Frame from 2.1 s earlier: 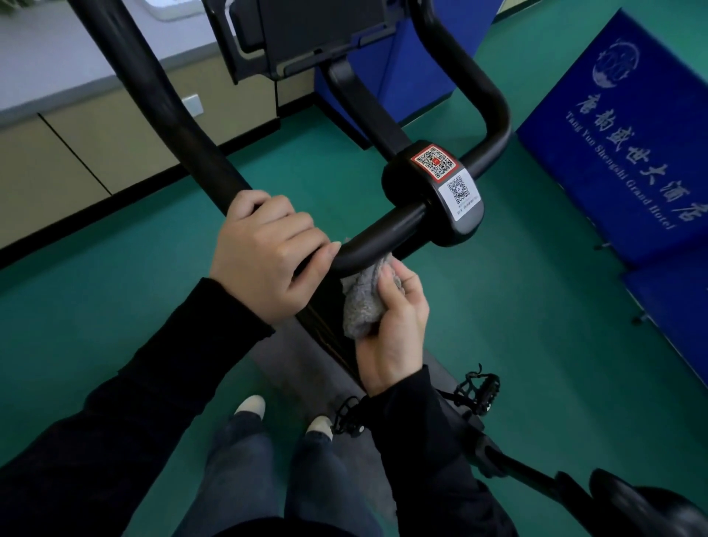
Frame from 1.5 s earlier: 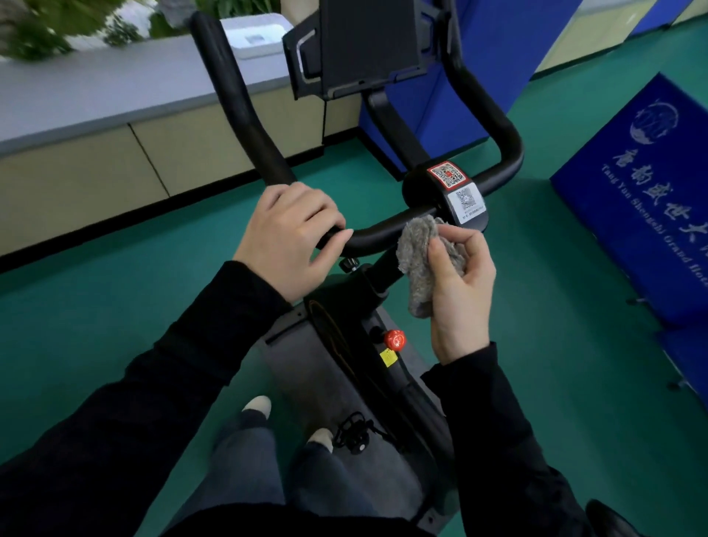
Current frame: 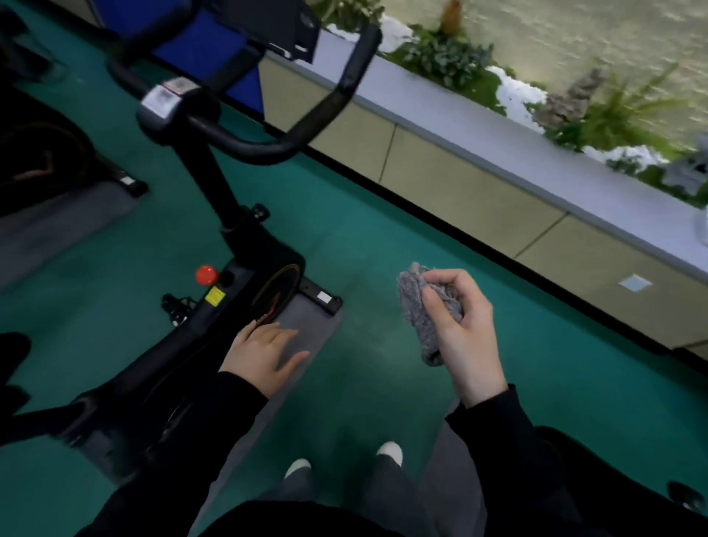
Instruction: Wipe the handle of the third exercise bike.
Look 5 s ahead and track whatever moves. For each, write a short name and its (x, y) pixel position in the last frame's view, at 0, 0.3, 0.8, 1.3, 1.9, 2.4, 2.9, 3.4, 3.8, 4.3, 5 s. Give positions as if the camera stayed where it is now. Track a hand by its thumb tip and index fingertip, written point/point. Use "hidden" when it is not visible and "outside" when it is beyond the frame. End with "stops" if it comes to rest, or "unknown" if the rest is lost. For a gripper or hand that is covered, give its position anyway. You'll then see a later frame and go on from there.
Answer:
gray cleaning cloth: (424, 311) (382, 276) (323, 221) (219, 181) (202, 95) (202, 121) (195, 116) (231, 124) (239, 128) (246, 131) (213, 140)
left hand: (313, 350)/(298, 324) (282, 334)/(269, 313) (252, 286)/(234, 267) (184, 219)/(173, 201) (174, 113)/(177, 87) (172, 106)/(178, 85) (171, 103)/(181, 87) (169, 100)/(183, 89) (169, 100)/(183, 88) (168, 101)/(183, 88) (189, 119)/(197, 112)
right hand: (424, 289)/(422, 285) (378, 257)/(377, 253) (316, 205)/(311, 197) (214, 166)/(205, 162) (196, 97)/(189, 92) (205, 130)/(193, 120) (193, 134)/(191, 136) (217, 120)/(205, 118) (226, 130)/(214, 129) (230, 130)/(223, 129) (214, 143)/(208, 134)

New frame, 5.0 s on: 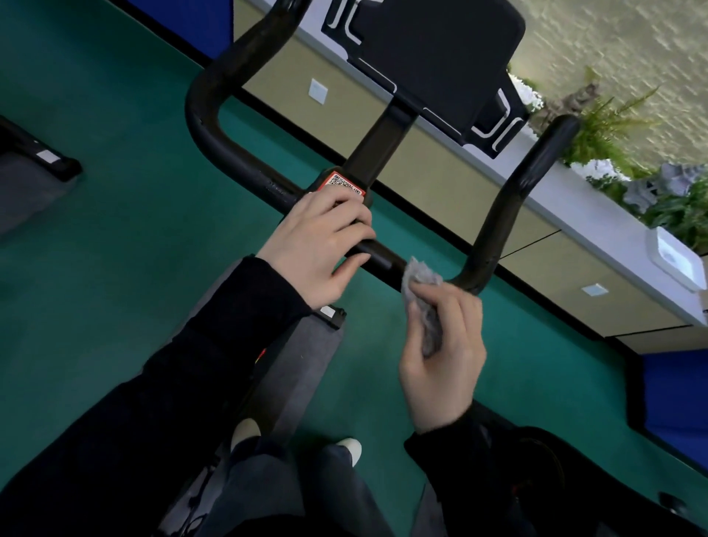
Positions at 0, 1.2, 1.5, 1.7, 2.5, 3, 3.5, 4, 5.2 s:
gray cleaning cloth: (423, 303) (361, 306) (387, 321) (405, 331) (476, 296) (472, 288) (450, 257) (458, 258) (434, 304)
left hand: (363, 252)/(364, 234) (350, 242)/(364, 233) (367, 250)/(371, 234) (405, 278)/(404, 248) (411, 284)/(408, 261) stops
right hand: (419, 304)/(414, 292) (358, 291)/(368, 279) (385, 302)/(394, 291) (402, 308)/(413, 296) (471, 295)/(481, 292) (467, 294)/(475, 283) (439, 264)/(443, 264) (449, 258)/(453, 255) (449, 292)/(435, 268)

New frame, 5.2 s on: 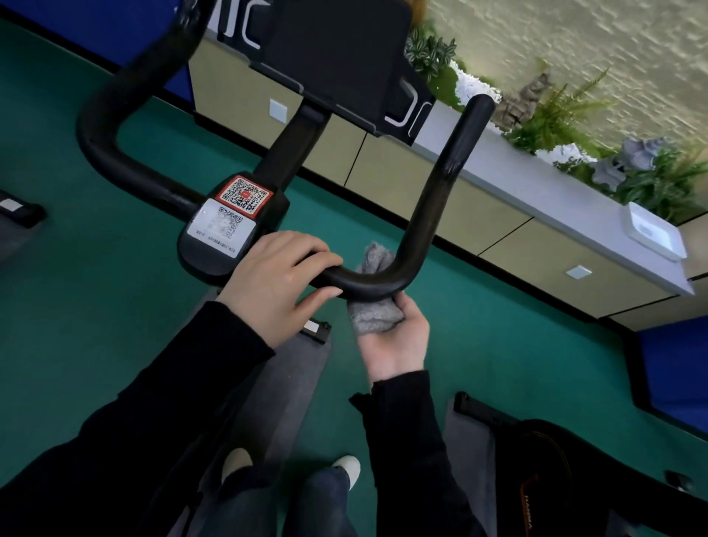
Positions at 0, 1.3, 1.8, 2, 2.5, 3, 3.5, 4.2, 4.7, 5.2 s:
gray cleaning cloth: (375, 301) (445, 238) (440, 237) (447, 230) (435, 220) (423, 201) (396, 218) (403, 202) (449, 209) (424, 268)
left hand: (334, 284)/(330, 259) (404, 278)/(382, 266) stops
right hand: (387, 286)/(372, 265) (442, 243)/(454, 225) (446, 240)/(451, 220) (443, 233)/(461, 216) (432, 227)/(430, 217) (426, 204)/(418, 197) (391, 225)/(384, 226) (406, 203)/(397, 205) (448, 217)/(450, 205) (429, 251)/(415, 235)

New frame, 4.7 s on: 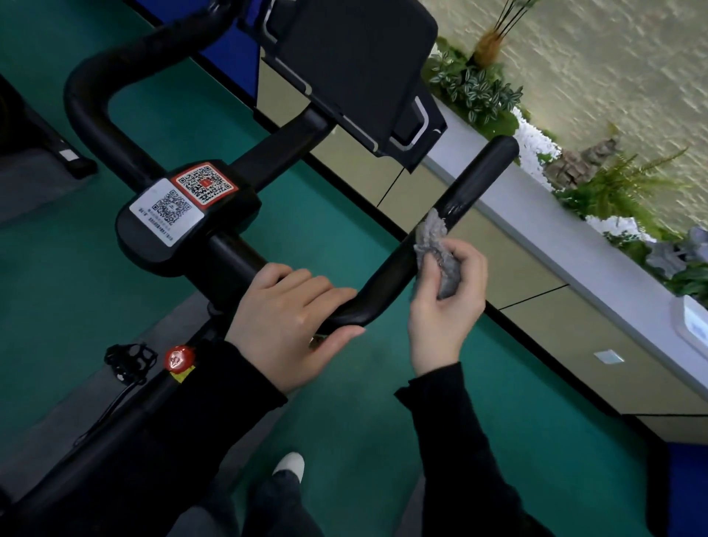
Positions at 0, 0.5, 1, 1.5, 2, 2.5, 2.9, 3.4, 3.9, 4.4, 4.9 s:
gray cleaning cloth: (436, 251) (397, 310) (380, 318) (397, 304) (412, 291) (429, 278) (453, 244) (454, 223) (471, 203) (485, 205) (442, 242)
left hand: (362, 317)/(346, 294) (361, 316)/(347, 292) (362, 317)/(347, 292) (383, 318)/(353, 284) (401, 290)/(377, 258) (401, 291)/(379, 259) (427, 281)/(381, 256) (420, 268)/(397, 242) (420, 271)/(395, 246) stops
right hand: (434, 260)/(438, 246) (406, 293)/(397, 271) (383, 293)/(383, 273) (400, 282)/(396, 263) (418, 272)/(419, 263) (434, 267)/(442, 261) (449, 248)/(453, 237) (450, 231)/(454, 214) (467, 211)/(476, 194) (479, 205)/(487, 191) (455, 222)/(446, 209)

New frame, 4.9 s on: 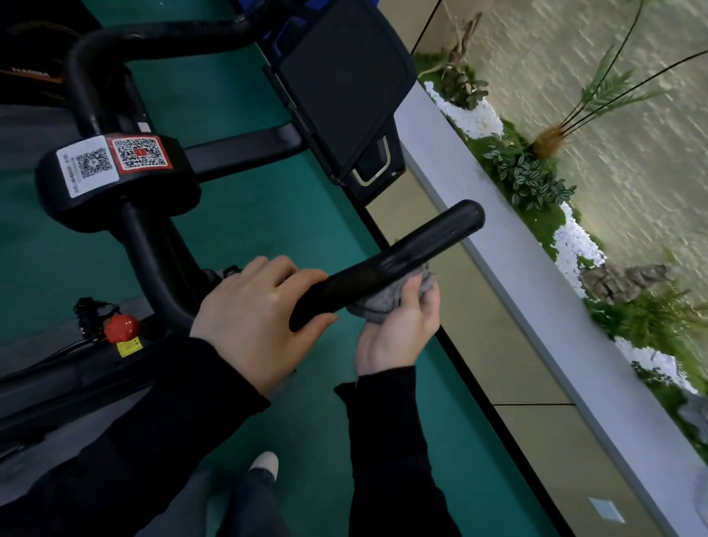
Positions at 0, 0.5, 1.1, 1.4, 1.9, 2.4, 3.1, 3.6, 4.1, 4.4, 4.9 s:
gray cleaning cloth: (391, 296) (370, 305) (424, 275) (412, 287) (468, 229) (445, 205) (407, 219) (394, 231) (417, 215) (480, 198) (480, 218)
left hand: (331, 311)/(318, 281) (331, 308)/(321, 277) (332, 309)/(322, 277) (332, 308)/(322, 276) (330, 316)/(321, 282) (329, 317)/(320, 283) (332, 317)/(319, 286) (397, 279)/(377, 240) (388, 277)/(377, 250) (396, 276)/(381, 245) (414, 267)/(409, 227)
right hand: (407, 279)/(406, 263) (380, 288)/(385, 265) (427, 253)/(430, 229) (421, 266)/(425, 244) (461, 239)/(467, 223) (454, 210)/(445, 201) (400, 220)/(391, 217) (380, 238)/(374, 239) (408, 217)/(405, 218) (453, 185)/(454, 192) (491, 186)/(475, 183)

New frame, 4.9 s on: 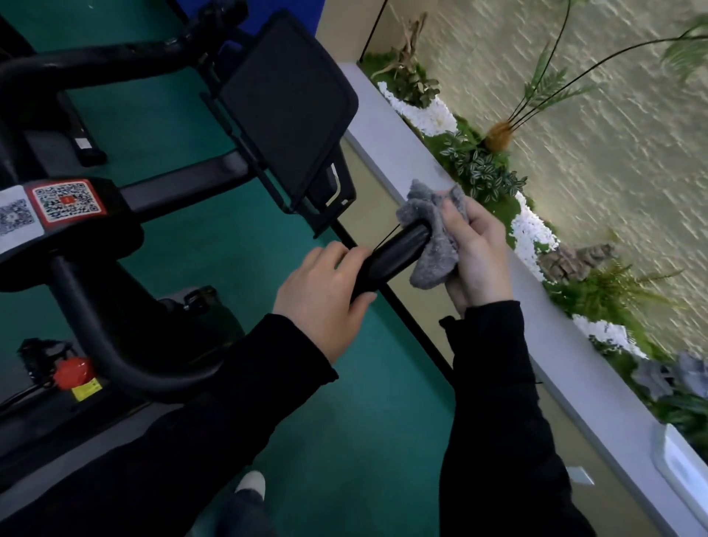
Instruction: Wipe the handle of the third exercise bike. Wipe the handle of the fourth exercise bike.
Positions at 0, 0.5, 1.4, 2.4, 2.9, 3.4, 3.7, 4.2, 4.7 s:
gray cleaning cloth: (434, 234) (433, 240) (435, 380) outside (543, 453) (531, 341) (523, 300) (505, 248) (450, 177)
left hand: (374, 288)/(367, 249) (369, 290)/(365, 250) (360, 322)/(367, 277) (454, 496)/(459, 447) (455, 404)/(455, 369) (456, 311)/(449, 286) (453, 279)/(442, 257) (449, 235)/(435, 218) (396, 188)/(380, 174)
right hand: (441, 203)/(426, 200) (444, 221)/(433, 213) (451, 350)/(442, 352) outside (525, 449)/(553, 434) (526, 338)/(528, 323) (517, 298)/(521, 284) (500, 256)/(495, 240) (448, 177)/(447, 169)

